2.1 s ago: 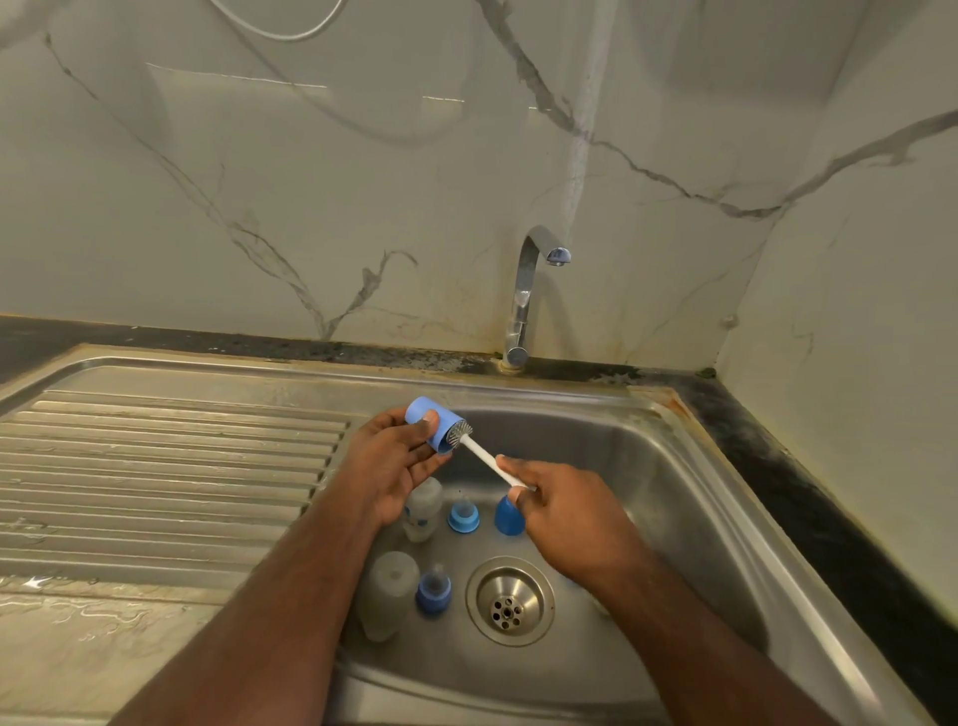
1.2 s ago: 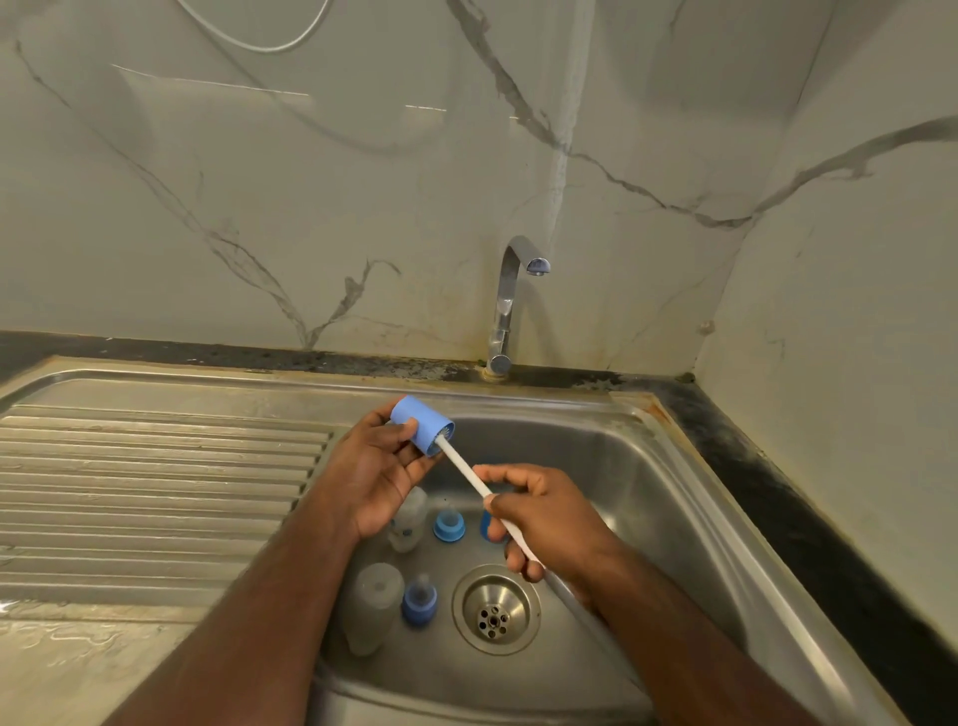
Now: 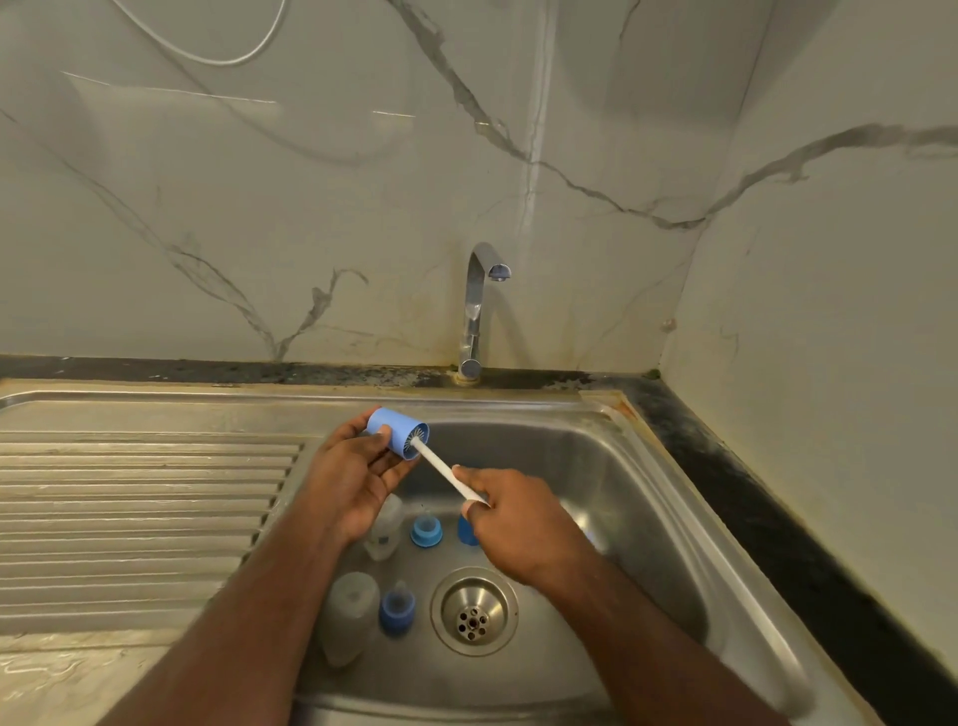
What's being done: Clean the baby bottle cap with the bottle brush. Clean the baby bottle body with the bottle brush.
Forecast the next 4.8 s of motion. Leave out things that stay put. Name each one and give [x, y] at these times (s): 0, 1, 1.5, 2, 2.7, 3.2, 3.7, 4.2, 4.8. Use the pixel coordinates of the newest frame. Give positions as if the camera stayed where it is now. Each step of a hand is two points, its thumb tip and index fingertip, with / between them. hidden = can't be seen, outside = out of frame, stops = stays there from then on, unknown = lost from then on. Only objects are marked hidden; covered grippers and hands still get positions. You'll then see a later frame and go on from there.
light blue bottle cap: [398, 433] [390, 427] [395, 430] [390, 432] [397, 435] [387, 426] [435, 514] [412, 635] [418, 649]
white and grey bottle brush: [488, 507] [463, 524] [472, 516] [467, 495] [475, 493] [492, 508] [553, 500] [549, 510] [551, 514]
left hand: [387, 432]/[386, 418] [378, 427]/[389, 419] [381, 424]/[387, 417] [378, 422]/[376, 417] [388, 429]/[385, 419] [377, 422]/[369, 410] [437, 529]/[443, 481] [396, 645]/[429, 602] [403, 670]/[433, 618]
right hand: [470, 494]/[453, 453] [450, 506]/[436, 467] [453, 506]/[437, 464] [465, 496]/[436, 449] [471, 496]/[446, 451] [470, 502]/[445, 470] [535, 500]/[518, 468] [533, 511]/[518, 490] [534, 514]/[523, 500]

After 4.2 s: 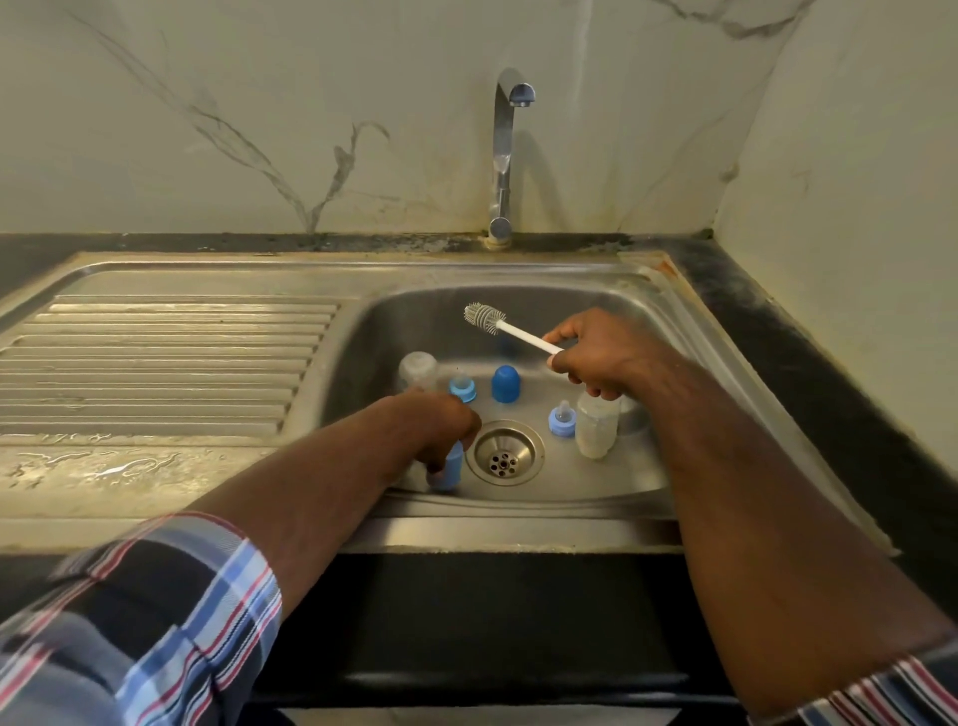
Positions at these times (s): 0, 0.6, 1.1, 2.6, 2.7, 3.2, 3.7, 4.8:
white and grey bottle brush: [572, 358] [574, 362] [605, 344] [547, 334] [536, 339] [536, 351] [517, 334] [493, 354]
translucent baby bottle body: [596, 425] [596, 425] [596, 425] [419, 297] [415, 297] [399, 293] [419, 286] [430, 279]
left hand: [432, 470]/[462, 441] [439, 489]/[465, 454] [566, 436]/[555, 395] [411, 276]/[416, 291] [406, 275]/[410, 290] [394, 273]/[386, 280] [418, 266]/[404, 273] [428, 272]/[413, 258]
right hand: [556, 357]/[543, 341] [556, 360]/[547, 350] [595, 343]/[584, 337] [525, 324]/[518, 290] [521, 326]/[508, 296] [518, 344]/[495, 318] [513, 345]/[477, 287] [478, 338]/[460, 308]

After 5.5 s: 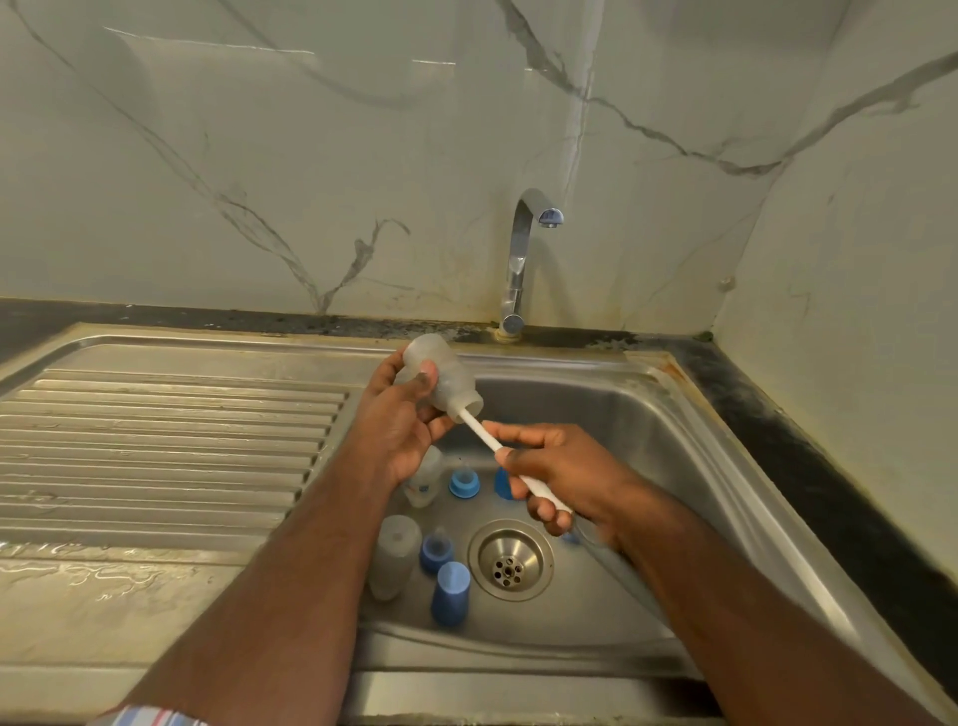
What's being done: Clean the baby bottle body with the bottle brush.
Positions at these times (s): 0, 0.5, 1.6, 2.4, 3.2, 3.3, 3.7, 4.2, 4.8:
white and grey bottle brush: [525, 476] [527, 459] [518, 451] [519, 451] [526, 473] [521, 467] [521, 470] [516, 473] [525, 434]
left hand: [438, 367]/[426, 353] [436, 369]/[421, 353] [438, 364]/[414, 342] [432, 365]/[414, 343] [427, 354]/[413, 337] [432, 357]/[421, 338] [436, 364]/[428, 347] [436, 366]/[435, 354] [436, 362]/[422, 352]
right hand: [502, 452]/[482, 420] [507, 447]/[489, 411] [504, 449]/[485, 403] [502, 440]/[487, 403] [504, 440]/[486, 406] [496, 435]/[480, 403] [498, 433]/[488, 407] [494, 431]/[484, 409] [510, 456]/[493, 382]

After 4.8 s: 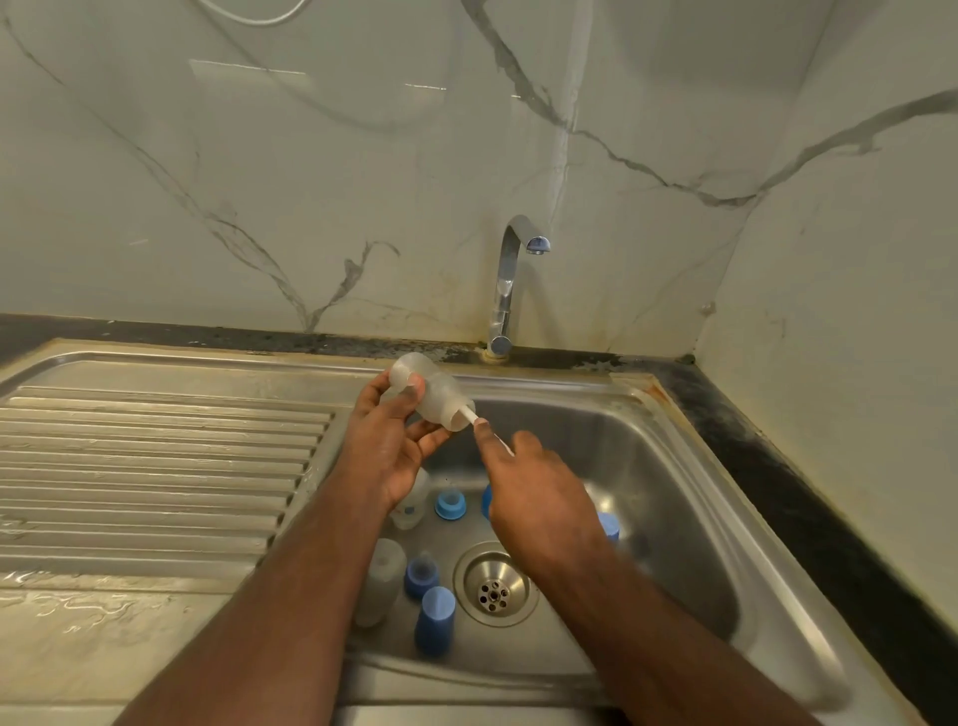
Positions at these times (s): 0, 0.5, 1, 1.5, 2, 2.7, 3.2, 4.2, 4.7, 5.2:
white and grey bottle brush: [512, 457] [509, 471] [500, 479] [507, 501] [515, 487] [501, 506] [497, 507] [493, 506] [487, 513] [498, 501]
translucent baby bottle body: [433, 392] [437, 398] [441, 402] [437, 397] [434, 398] [428, 405] [424, 406] [415, 398] stops
right hand: [497, 478]/[480, 404] [499, 469]/[477, 417] [488, 469]/[467, 432] [487, 472]/[467, 437] [493, 474]/[481, 435] [479, 480]/[462, 451] [479, 487]/[463, 450] [475, 478]/[458, 452] [465, 490]/[445, 462] [482, 486]/[467, 453]

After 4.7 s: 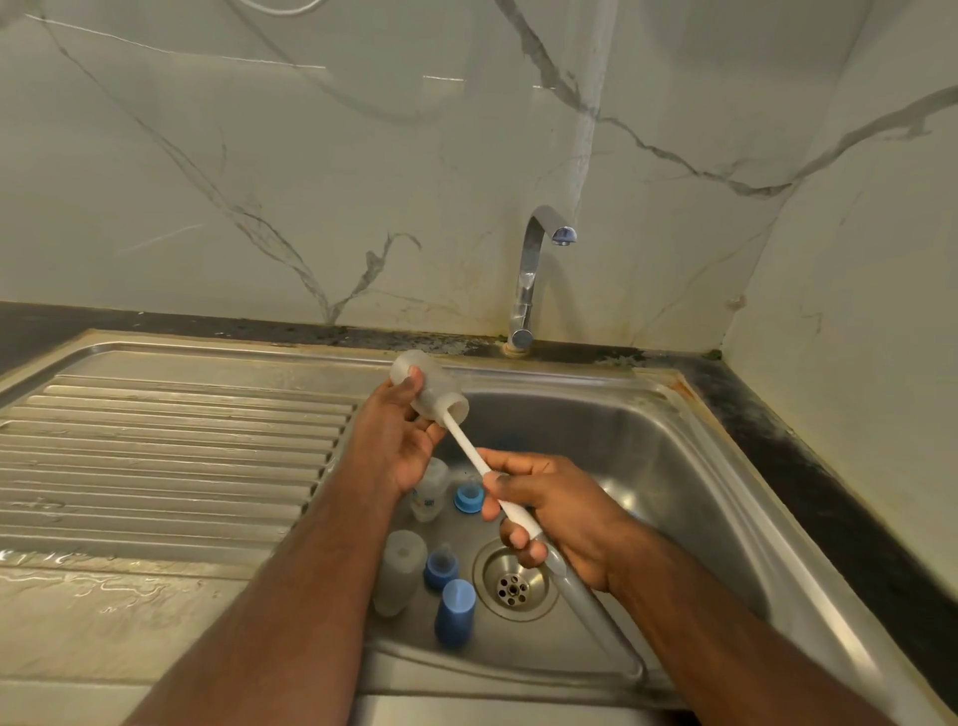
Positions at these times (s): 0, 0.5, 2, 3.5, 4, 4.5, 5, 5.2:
white and grey bottle brush: [510, 507] [521, 495] [526, 473] [531, 482] [521, 488] [527, 471] [522, 473] [514, 487]
left hand: [428, 376]/[423, 377] [428, 380]/[421, 375] [430, 372]/[406, 360] [436, 375]/[406, 359] [433, 376]/[409, 363] [432, 375]/[408, 361] stops
right hand: [488, 484]/[468, 455] [504, 480]/[489, 447] [511, 457]/[492, 414] [505, 469]/[487, 428] [498, 474]/[482, 438] [518, 463]/[498, 416] [506, 463]/[488, 416] [494, 478]/[475, 432]

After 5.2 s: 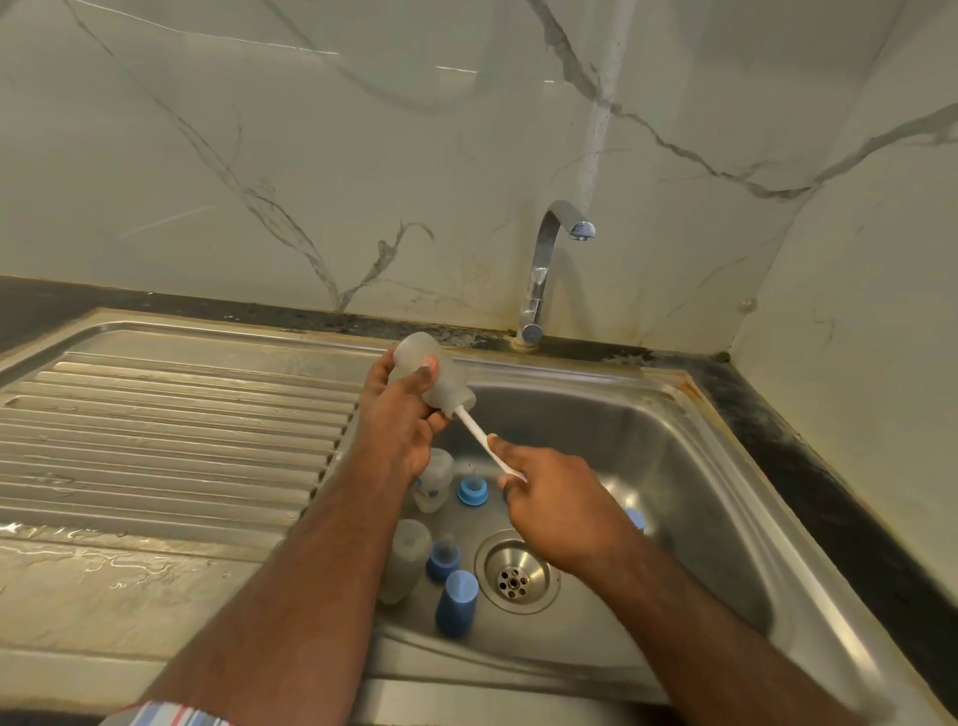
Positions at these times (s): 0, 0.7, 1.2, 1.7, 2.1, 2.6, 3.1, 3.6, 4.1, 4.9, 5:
white and grey bottle brush: [522, 481] [537, 497] [539, 475] [529, 472] [525, 467] [537, 488] [536, 470] [539, 466] [540, 482] [544, 469] [546, 464]
translucent baby bottle body: [434, 374] [425, 368] [442, 376] [456, 379] [462, 382] [462, 375] [468, 382] [468, 386] [462, 376] stops
left hand: [439, 364]/[413, 349] [426, 360]/[410, 349] [444, 369]/[427, 355] [458, 372]/[439, 343] [467, 373]/[446, 340] [458, 364]/[445, 340] [463, 373]/[452, 348] [464, 374]/[451, 351] [461, 368]/[443, 338] stops
right hand: [503, 471]/[485, 424] [512, 467]/[492, 436] [511, 452]/[495, 407] [513, 458]/[488, 409] [508, 460]/[485, 410] [513, 455]/[492, 417] [518, 454]/[498, 413] [524, 453]/[499, 407] [522, 453]/[505, 410] [522, 455]/[503, 415] [525, 448]/[509, 398]

